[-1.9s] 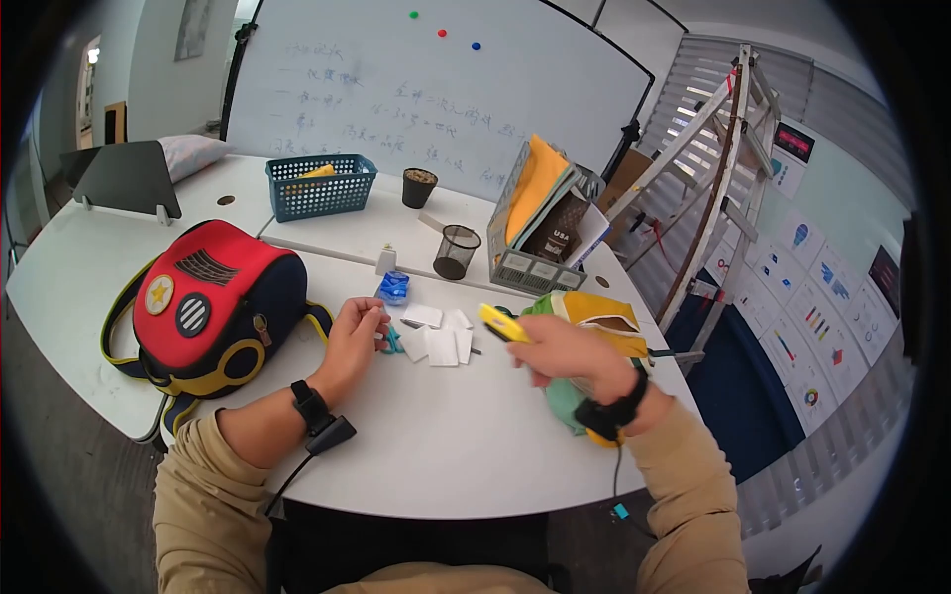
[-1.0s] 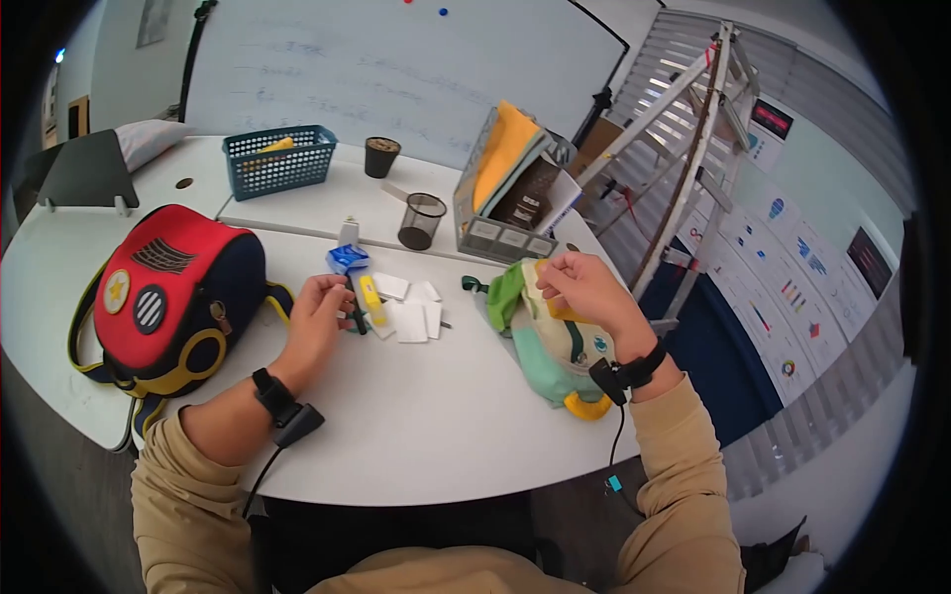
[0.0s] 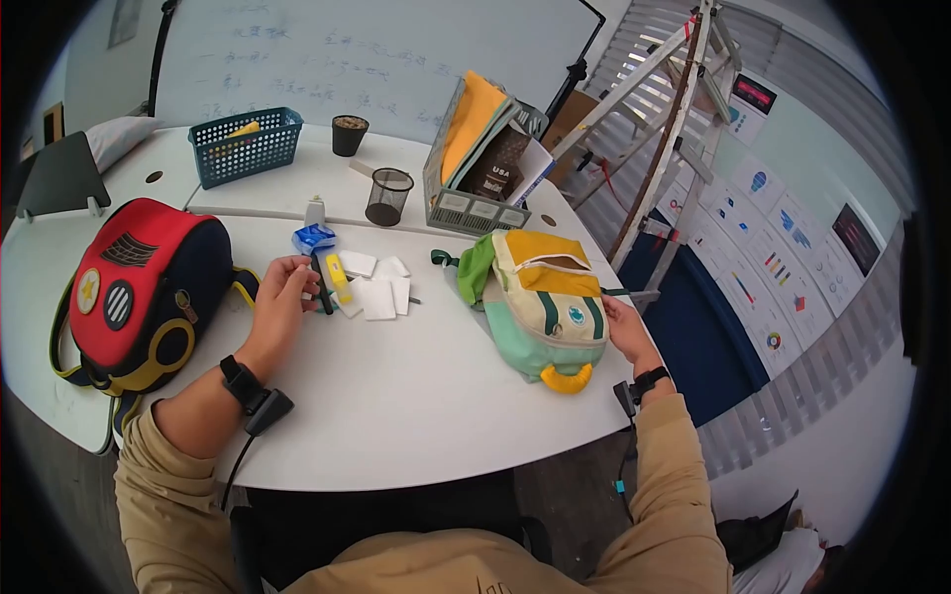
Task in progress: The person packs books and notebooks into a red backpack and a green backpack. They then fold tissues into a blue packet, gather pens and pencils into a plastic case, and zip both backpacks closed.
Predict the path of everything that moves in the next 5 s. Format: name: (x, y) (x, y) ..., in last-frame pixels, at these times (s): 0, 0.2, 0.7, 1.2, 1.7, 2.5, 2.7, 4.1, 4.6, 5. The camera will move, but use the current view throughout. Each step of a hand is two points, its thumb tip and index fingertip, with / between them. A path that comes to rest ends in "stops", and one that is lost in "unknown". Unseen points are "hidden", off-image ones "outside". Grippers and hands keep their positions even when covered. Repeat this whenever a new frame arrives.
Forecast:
green and yellow backpack: (538, 304) (538, 304) (538, 304) (538, 304) (536, 304) (542, 319) (543, 322) (627, 332) (663, 322) (669, 317)
left hand: (303, 266)/(310, 262) (303, 265)/(309, 262) (303, 266)/(309, 262) (303, 266)/(309, 263) (303, 266)/(310, 263) (304, 266)/(310, 261) (304, 267)/(311, 262) (468, 376)/(492, 354) (593, 392)/(619, 358) (596, 378)/(622, 351)
right hand: (593, 310)/(588, 301) (596, 302)/(589, 302) (588, 303)/(582, 300) (595, 303)/(588, 301) (588, 305)/(591, 298) (612, 330)/(616, 326) (615, 336)/(619, 330) (616, 354)/(614, 352) (617, 366)/(615, 364) (609, 385)/(610, 381)

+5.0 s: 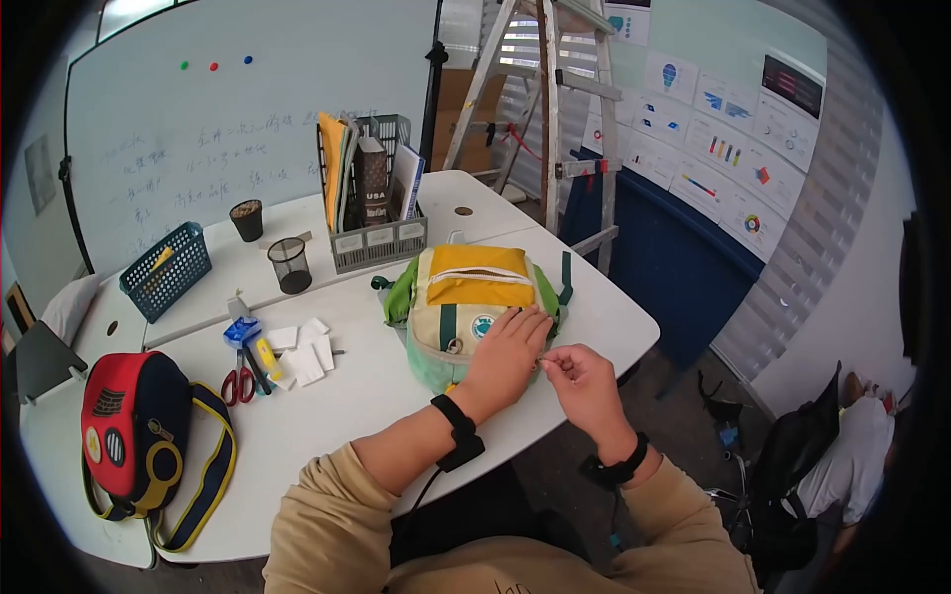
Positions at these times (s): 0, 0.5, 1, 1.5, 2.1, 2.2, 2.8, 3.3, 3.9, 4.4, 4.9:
green and yellow backpack: (470, 312) (475, 312) (471, 310) (471, 301) (468, 301) (467, 305) (459, 330) (459, 331) (448, 328) (443, 310) (448, 340)
flower-cover book with yellow spine: hidden hidden hidden hidden hidden hidden (452, 346) (452, 346) (448, 335) (450, 368) (425, 341)
left hand: (535, 359)/(549, 323) (520, 366)/(522, 357) (402, 339)/(408, 327) (400, 328)/(406, 318) (394, 331)/(400, 322) (394, 333)/(401, 324) (385, 324)/(382, 315) (428, 373)/(415, 336) (433, 377)/(417, 327) (425, 373)/(408, 309) (432, 365)/(405, 332)
right hand: (546, 364)/(546, 359) (552, 352)/(557, 349) (560, 315)/(566, 312) (480, 350)/(481, 332) (449, 366)/(451, 358) (452, 379)/(453, 373) (487, 386)/(481, 320) (477, 368)/(479, 309) (479, 337)/(479, 328) (493, 383)/(491, 377) (513, 375)/(493, 314)

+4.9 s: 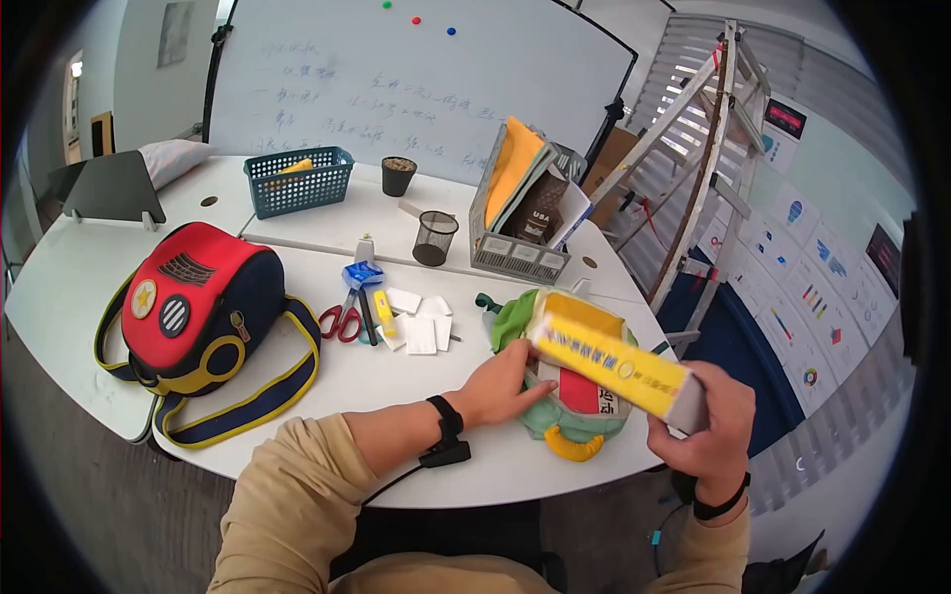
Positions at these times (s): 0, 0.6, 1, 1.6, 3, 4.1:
green and yellow backpack: (565, 371) (581, 351) (576, 350) (575, 362) (575, 364) (580, 355)
flower-cover book with yellow spine: (612, 367) (356, 261) (343, 279) stops
red, white and black book: (585, 395) (585, 395) (585, 395) (585, 395) (585, 398) (682, 409)
left hand: (550, 387)/(533, 348) (539, 397)/(550, 373) (539, 400)/(553, 373) (537, 400)/(542, 376) (538, 416)/(534, 380) (546, 416)/(547, 373)
right hand: (656, 418)/(676, 366) (410, 285)/(382, 252) (430, 295)/(418, 271) (600, 407)/(592, 403) (603, 406)/(624, 392) (774, 372)/(767, 377)

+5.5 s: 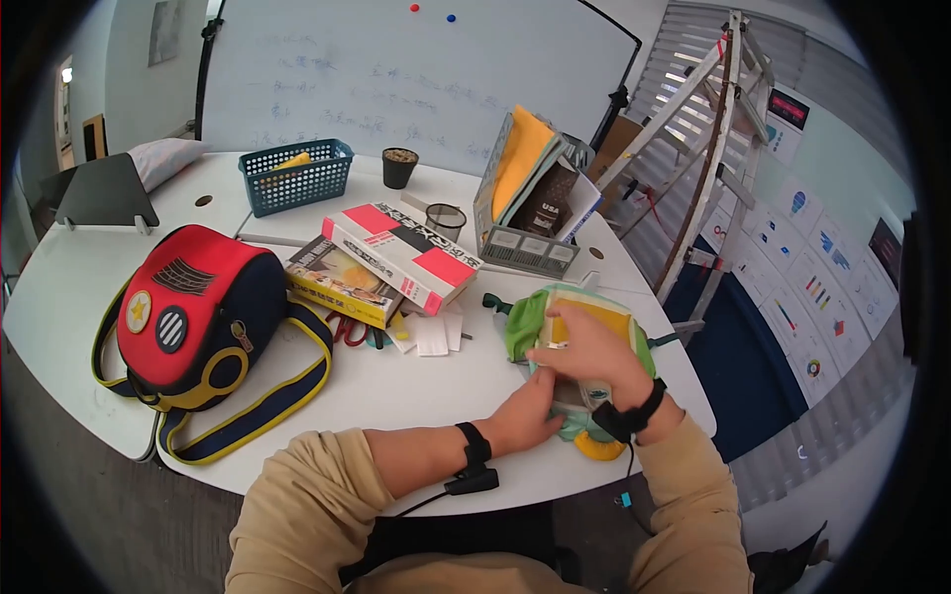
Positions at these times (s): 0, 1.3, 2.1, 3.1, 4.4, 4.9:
thick brown book: (547, 202) (547, 202) (570, 176) (557, 247) (498, 262) (498, 322)
white and blue notebook: (581, 206) (581, 206) (622, 178) hidden (547, 363) (547, 363)
left hand: (561, 417)/(562, 374) (553, 409)/(563, 393) (545, 407)/(560, 392) (550, 406)/(560, 392) (555, 430)/(562, 429) (556, 429)/(563, 427)
right hand: (534, 345)/(553, 317) (557, 231)/(585, 219) (586, 157)/(607, 167) (609, 195)/(602, 208) (554, 275)/(528, 299) (542, 193)/(548, 202)

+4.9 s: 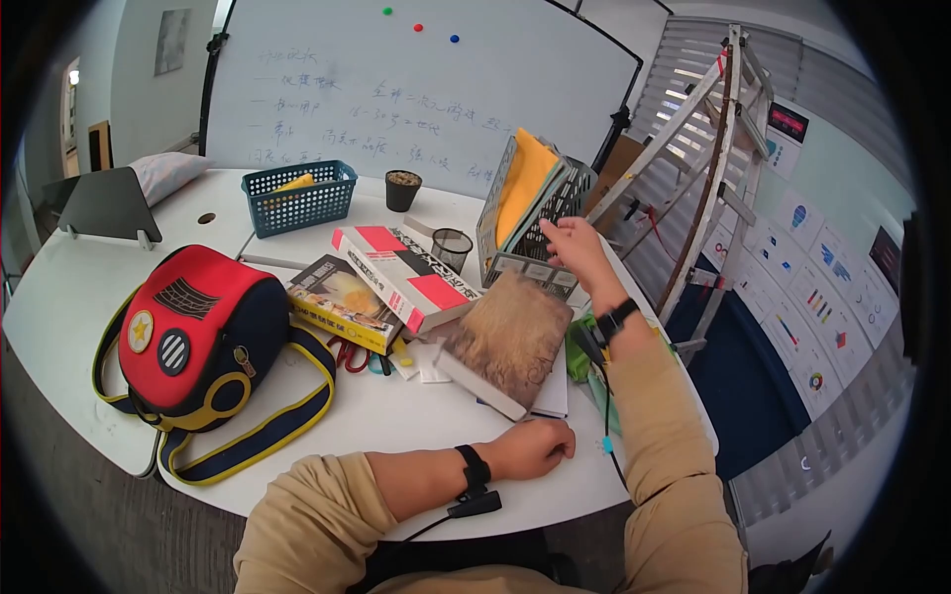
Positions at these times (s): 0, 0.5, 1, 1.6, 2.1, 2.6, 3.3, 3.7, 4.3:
yellow zip pouch: (523, 181) (528, 178) (547, 132) (414, 199) (374, 244) stops
gray zip pouch: (544, 198) (550, 189) (571, 148) (486, 196) (546, 162) (493, 278) stops
left hand: (558, 454)/(565, 453) (558, 455)/(564, 454) (556, 455)/(564, 454) (556, 455)/(564, 454) (556, 455)/(563, 454) (555, 455)/(564, 454) (287, 413)/(291, 377) (236, 359)/(237, 337) (164, 435)/(166, 423)
right hand: (545, 219)/(551, 227) (550, 177)/(550, 188) (584, 124)/(577, 135) (494, 159)/(488, 176) (606, 128)/(590, 125) (583, 278)/(580, 273) (367, 399)/(361, 393) (263, 358)/(246, 337) (248, 362)/(238, 349)

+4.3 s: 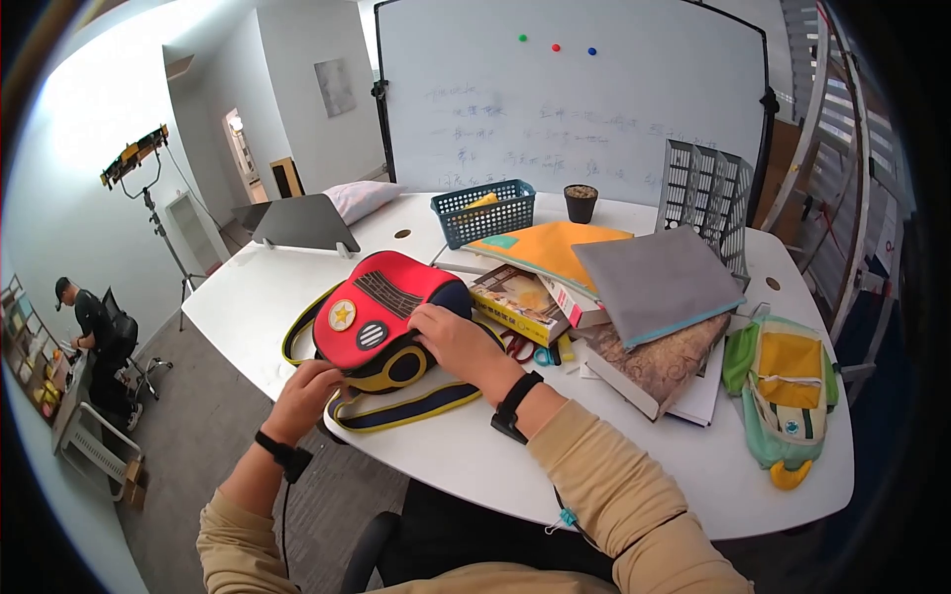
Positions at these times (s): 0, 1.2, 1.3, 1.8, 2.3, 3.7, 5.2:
red and navy backpack: (388, 319) (386, 347) (384, 350) (388, 347) (394, 348) (394, 341) (325, 295)
teal plastic case: hidden hidden hidden (393, 362) (393, 362) (406, 367) (468, 253)
left hand: (336, 384)/(340, 374) (290, 377)/(292, 375) (293, 364)/(295, 362) (306, 337)/(302, 333) (380, 377)/(357, 383) (378, 343)/(390, 350) (284, 272)/(303, 270)
right hand: (422, 338)/(414, 326) (416, 409)/(418, 397) (431, 407)/(432, 395) (430, 355)/(407, 286) (410, 384)/(402, 287) (396, 356)/(453, 304) (501, 236)/(513, 254)

